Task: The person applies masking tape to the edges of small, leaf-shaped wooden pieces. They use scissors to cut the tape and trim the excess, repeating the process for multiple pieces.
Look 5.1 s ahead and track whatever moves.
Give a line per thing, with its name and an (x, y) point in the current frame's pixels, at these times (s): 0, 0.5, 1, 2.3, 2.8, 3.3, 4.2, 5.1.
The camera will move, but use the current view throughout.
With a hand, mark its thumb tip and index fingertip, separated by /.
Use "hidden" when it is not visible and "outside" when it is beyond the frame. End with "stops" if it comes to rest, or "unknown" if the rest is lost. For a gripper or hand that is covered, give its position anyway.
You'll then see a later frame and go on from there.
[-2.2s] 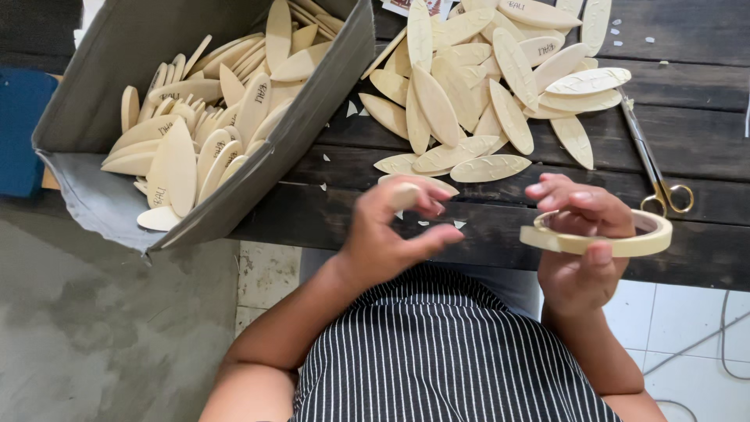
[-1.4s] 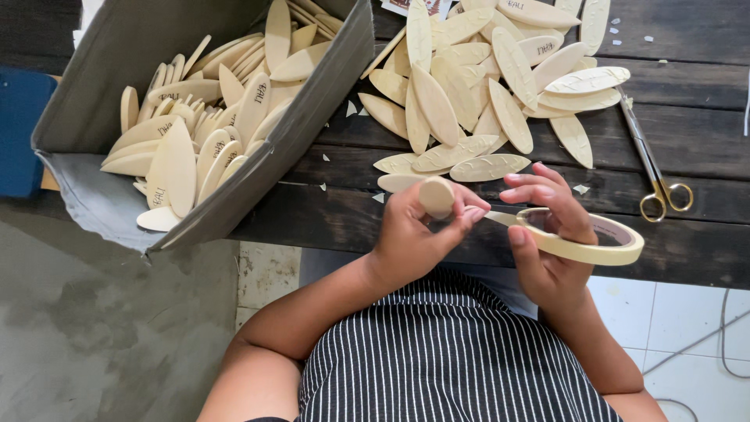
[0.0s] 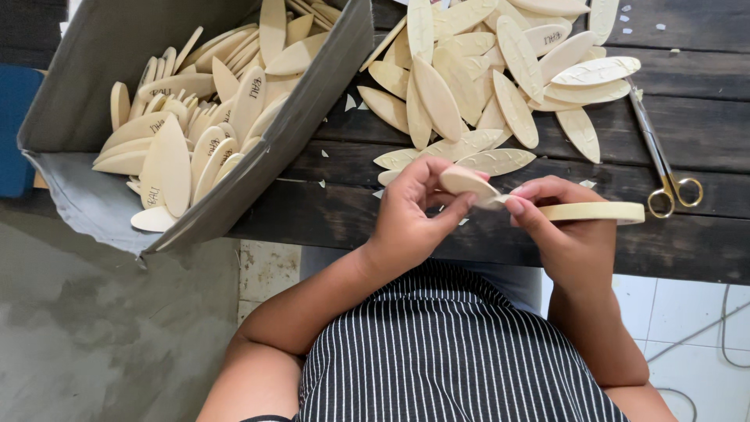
roll of masking tape: (586, 212) (616, 211) (630, 218) (624, 224) (622, 233) (635, 293) (624, 286) (612, 276)
leaf-shaped wooden piece: (471, 188) (486, 202) (499, 212) (498, 215) (497, 213) (519, 209) (521, 207) (523, 194)
left hand: (475, 198)/(462, 184) (470, 202)/(495, 175) (471, 214)/(512, 200) (474, 223)/(514, 194) (485, 228)/(513, 196) (483, 225)/(511, 194) (490, 241)/(510, 199) (470, 229)/(496, 194)
right hand: (507, 200)/(513, 201) (505, 212)/(508, 203) (498, 216)/(512, 220) (497, 213)/(517, 217) (496, 210)/(514, 213) (498, 230)/(534, 213) (494, 219)/(525, 216) (511, 214)/(538, 218)

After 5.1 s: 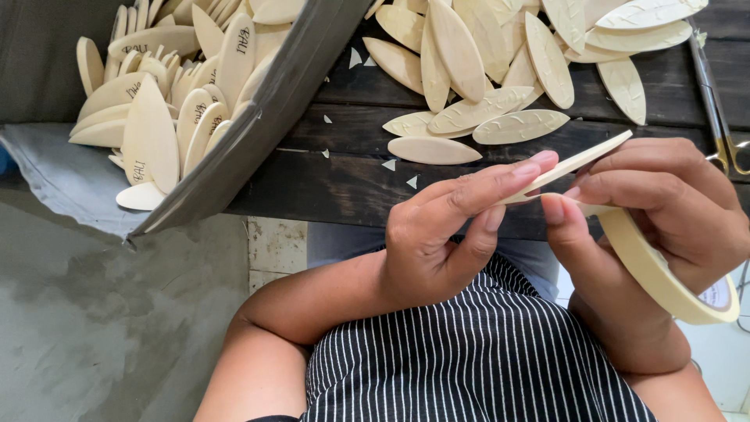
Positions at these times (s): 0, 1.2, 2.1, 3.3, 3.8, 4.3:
roll of masking tape: (668, 267) (663, 253) (672, 251) (692, 247) stops
leaf-shaped wooden piece: (562, 169) (552, 175) (527, 172) (579, 161) stops
left hand: (497, 213)/(530, 169) (489, 210)/(531, 175) (501, 191)/(513, 125) (505, 207)/(530, 167) stops
right hand: (544, 191)/(576, 197) (538, 177)/(626, 151) (537, 162)/(574, 150) (576, 166)/(604, 174) (579, 159)/(602, 169) (577, 155)/(603, 164)

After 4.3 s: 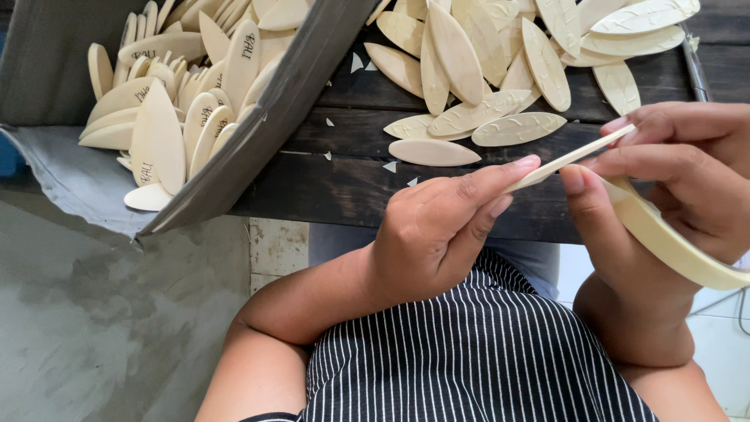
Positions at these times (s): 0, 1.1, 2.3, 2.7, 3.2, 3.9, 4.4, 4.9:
roll of masking tape: (677, 238) (677, 231) (677, 233) (677, 234) (672, 233) (695, 240) (668, 238) (667, 242)
leaf-shaped wooden piece: (570, 158) (539, 179) (539, 171) (540, 178) (512, 193) (512, 173) (527, 189) (530, 196)
left hand: (502, 204)/(524, 167) (495, 203)/(526, 167) (505, 191)/(515, 173) (506, 197)/(517, 179) (501, 204)/(510, 190) (494, 189)/(505, 169) (509, 205)/(520, 181) (512, 212)/(526, 187)
right hand: (568, 155)/(593, 164) (550, 166)/(583, 154) (548, 175)/(578, 176) (556, 175)/(579, 179) (534, 180)/(584, 162) (547, 205)/(570, 195) (568, 187)/(590, 192) (572, 191)/(598, 198)

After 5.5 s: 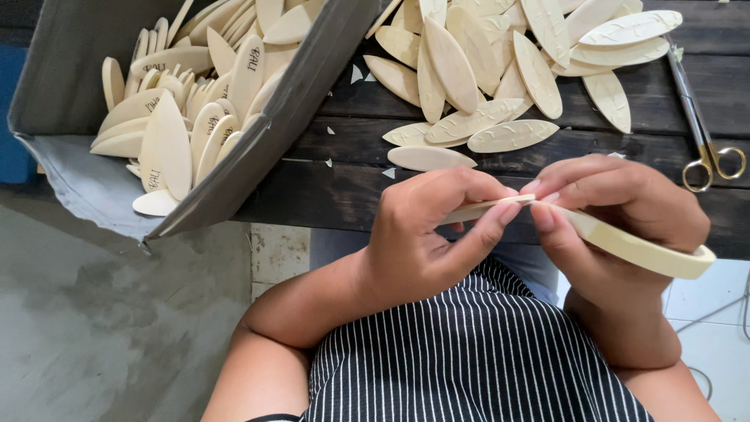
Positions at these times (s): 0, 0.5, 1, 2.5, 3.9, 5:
roll of masking tape: (648, 247) (659, 251) (661, 254) (654, 240) (659, 226) (651, 233)
leaf-shaped wooden piece: (486, 207) (486, 214) (488, 216) (475, 214) (472, 207) (469, 210)
left hand: (512, 209)/(512, 207) (511, 219)/(508, 213) (514, 224)/(511, 213) (514, 214)/(501, 215) (505, 204)/(506, 196) (507, 206)/(493, 208)
right hand: (531, 205)/(556, 211) (528, 211)/(550, 210) (537, 211)/(558, 210) (527, 198)/(545, 198) (530, 190)/(550, 193) (526, 195)/(544, 201)

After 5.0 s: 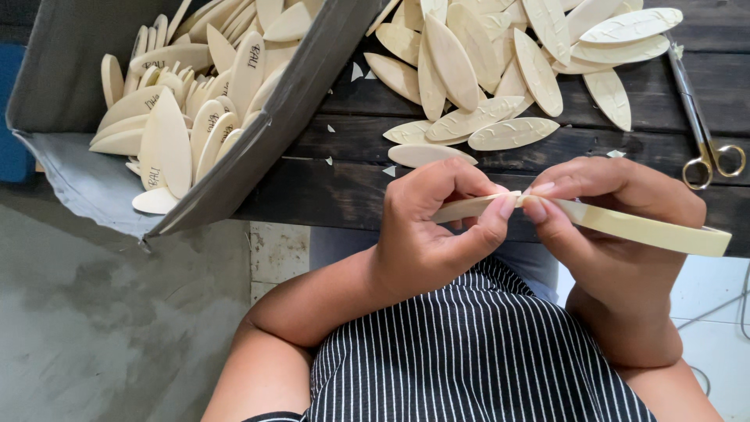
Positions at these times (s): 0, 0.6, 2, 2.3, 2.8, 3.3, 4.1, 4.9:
roll of masking tape: (654, 230) (639, 229) (550, 220) (580, 225) (572, 214) (550, 205) (515, 199) (515, 199)
leaf-shaped wooden piece: (471, 207) (462, 202) (474, 184) (439, 205) (433, 221) (428, 223) (417, 245) (409, 251)
gold-handled metal scissors: (695, 120) (695, 120) (695, 120) (695, 120) (695, 120) (695, 120) (684, 181) (671, 203)
left hand: (509, 203)/(496, 205) (503, 190)/(486, 199) (465, 161)/(500, 149) (444, 175)/(455, 171) (471, 225)/(455, 219) (463, 203)/(439, 207) (448, 225)/(423, 231) (441, 233)/(417, 237)
right hand: (528, 192)/(546, 198) (516, 184)/(530, 191) (475, 221)/(467, 215) (543, 203)/(508, 196) (549, 200)/(499, 204) (543, 224)/(508, 182) (685, 238)/(702, 203) (686, 255)/(696, 236)

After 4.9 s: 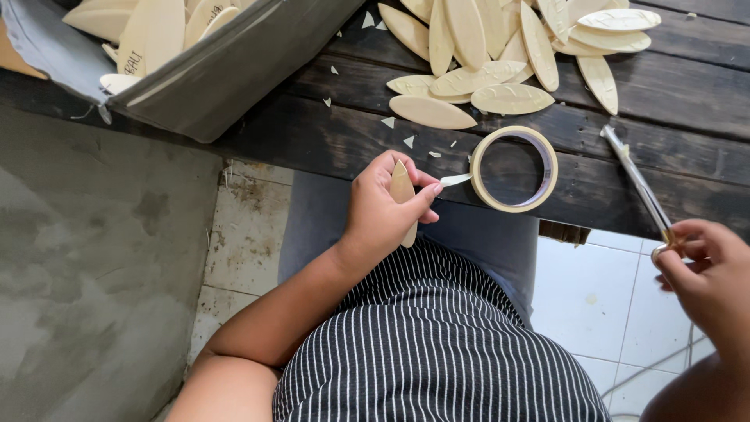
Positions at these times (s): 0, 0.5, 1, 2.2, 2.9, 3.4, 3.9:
leaf-shaped wooden piece: (403, 200) (397, 200) (396, 200) (395, 201) (355, 141) hidden hidden
gold-handled metal scissors: (647, 199) (520, 244) (494, 235) (489, 221) (484, 222) (487, 242) (654, 213)
left hand: (439, 184)/(414, 185) (434, 185)/(408, 184) (433, 185)/(407, 184) (429, 187)/(406, 186) (391, 135)/(366, 140) (485, 161)/(463, 132) (478, 190)/(431, 176)
right hand: (660, 252)/(669, 235) (569, 289)/(542, 299) (534, 277)/(512, 284) (532, 257)/(505, 276) (533, 257)/(500, 273) (525, 275)/(502, 280) (636, 272)/(628, 245)

